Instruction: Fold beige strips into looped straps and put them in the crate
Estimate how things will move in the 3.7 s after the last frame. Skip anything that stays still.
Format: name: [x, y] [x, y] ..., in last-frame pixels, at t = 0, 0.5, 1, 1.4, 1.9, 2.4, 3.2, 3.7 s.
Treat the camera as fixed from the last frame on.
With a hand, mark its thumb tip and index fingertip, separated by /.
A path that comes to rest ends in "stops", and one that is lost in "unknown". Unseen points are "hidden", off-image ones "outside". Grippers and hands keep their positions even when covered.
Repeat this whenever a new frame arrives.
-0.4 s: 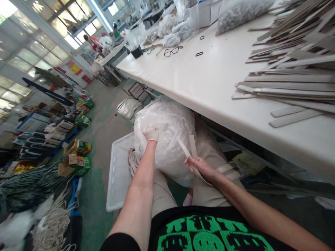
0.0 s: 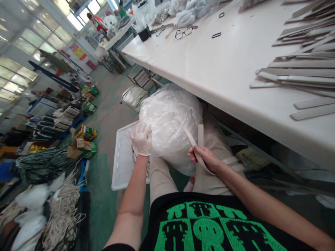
beige strip: [193, 144] [180, 146] [164, 137] [159, 125] [145, 135] [154, 164] [158, 172] [160, 171]
beige strip: [201, 143] [185, 145] [168, 135] [162, 123] [148, 133] [157, 161] [161, 169] [163, 170]
clear plastic sleeve: hidden [162, 153] [160, 159] [161, 160] [156, 176] [102, 215] [148, 186] [148, 184]
left hand: [151, 131]/[153, 127] [166, 168]/[173, 165] [160, 166]/[157, 155] [165, 178]/[168, 170] [165, 197]/[168, 196] [110, 206]/[109, 202] [153, 180]/[154, 178] [152, 178]/[153, 179]
right hand: [193, 145]/[190, 152] [179, 151]/[177, 157] [160, 151]/[167, 152] [157, 138]/[161, 141] [146, 146]/[150, 149] [157, 172]/[158, 173] [156, 182]/[161, 184] [162, 179]/[165, 183]

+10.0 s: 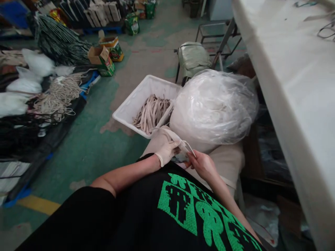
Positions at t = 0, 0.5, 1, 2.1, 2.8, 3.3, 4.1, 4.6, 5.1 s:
beige strip: [179, 140] [179, 148] [177, 145] [201, 139] [206, 141] [181, 147] hidden hidden hidden
beige strip: [192, 152] [210, 145] [186, 154] [231, 124] [240, 132] [252, 154] [223, 175] [227, 173] [208, 143]
clear plastic sleeve: [165, 132] [166, 133] [169, 133] [191, 167] [186, 157] [160, 137] hidden hidden hidden
left hand: [181, 141]/[182, 142] [177, 141]/[180, 142] [180, 147]/[183, 148] [192, 154]/[191, 158] [195, 150]/[193, 154] [152, 120]/[150, 122] [192, 107]/[193, 102] [208, 110]/[208, 111] [194, 149]/[193, 152]
right hand: [187, 153]/[189, 163] [199, 144]/[193, 148] [182, 153]/[177, 151] [218, 125]/[208, 126] [225, 130]/[217, 130] [223, 148]/[221, 150] [207, 159]/[202, 155] [212, 154]/[206, 151] [201, 140]/[197, 144]

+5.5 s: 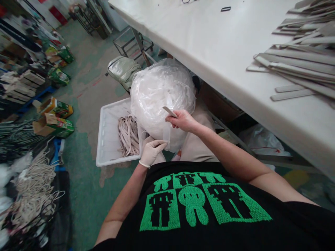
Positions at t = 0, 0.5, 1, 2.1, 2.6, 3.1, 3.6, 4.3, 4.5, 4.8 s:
beige strip: [172, 114] [188, 115] [186, 139] [180, 143] [148, 157] [146, 159] [147, 156] [152, 153] [149, 156] [158, 153]
clear plastic sleeve: [167, 131] [165, 130] [166, 123] [153, 129] [90, 150] [125, 164] [132, 161] [142, 156] [140, 157] [150, 155]
left hand: [167, 144]/[167, 143] [174, 138]/[174, 139] [178, 128]/[177, 129] [169, 137]/[168, 136] [114, 167]/[111, 164] [137, 160]/[136, 163] [138, 158]/[139, 160] [145, 155]/[146, 156] [149, 155]/[152, 154] [146, 153]/[146, 152]
right hand: [165, 120]/[167, 123] [176, 118]/[177, 127] [176, 143]/[179, 151] [182, 147]/[183, 154] [147, 159]/[155, 164] [146, 159]/[147, 158] [152, 153]/[147, 148] [159, 152]/[154, 147] [159, 155]/[154, 150] [176, 157]/[168, 148]

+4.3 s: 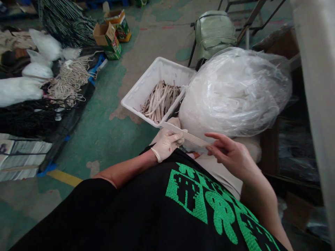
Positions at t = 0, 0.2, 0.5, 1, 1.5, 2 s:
beige strip: [193, 139] [187, 139] [204, 145] [198, 147] [195, 143] [203, 166]
clear plastic sleeve: [181, 133] [179, 132] [193, 140] [188, 138] [184, 136] [191, 156]
left hand: [187, 135]/[184, 136] [192, 139]/[190, 139] [186, 134]/[186, 133] [197, 142]/[197, 141] [201, 148]/[202, 150] [159, 108]/[161, 105]
right hand: [201, 145]/[197, 135] [199, 146]/[194, 138] [230, 168]/[226, 153] [215, 156]/[207, 156] [209, 150]/[202, 150] [282, 184]/[271, 185]

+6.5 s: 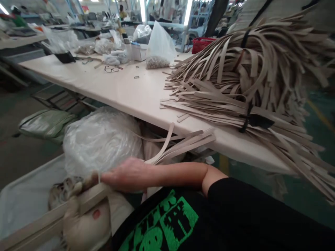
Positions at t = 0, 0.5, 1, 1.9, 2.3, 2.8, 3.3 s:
bunch of beige strips: [110, 187] [140, 191] [132, 195] [131, 177] [125, 178] [133, 174] [139, 175]
beige strip: hidden [149, 133] [140, 142] [112, 169] hidden hidden hidden
right hand: [114, 181]/[112, 180] [159, 146]/[154, 138] unknown

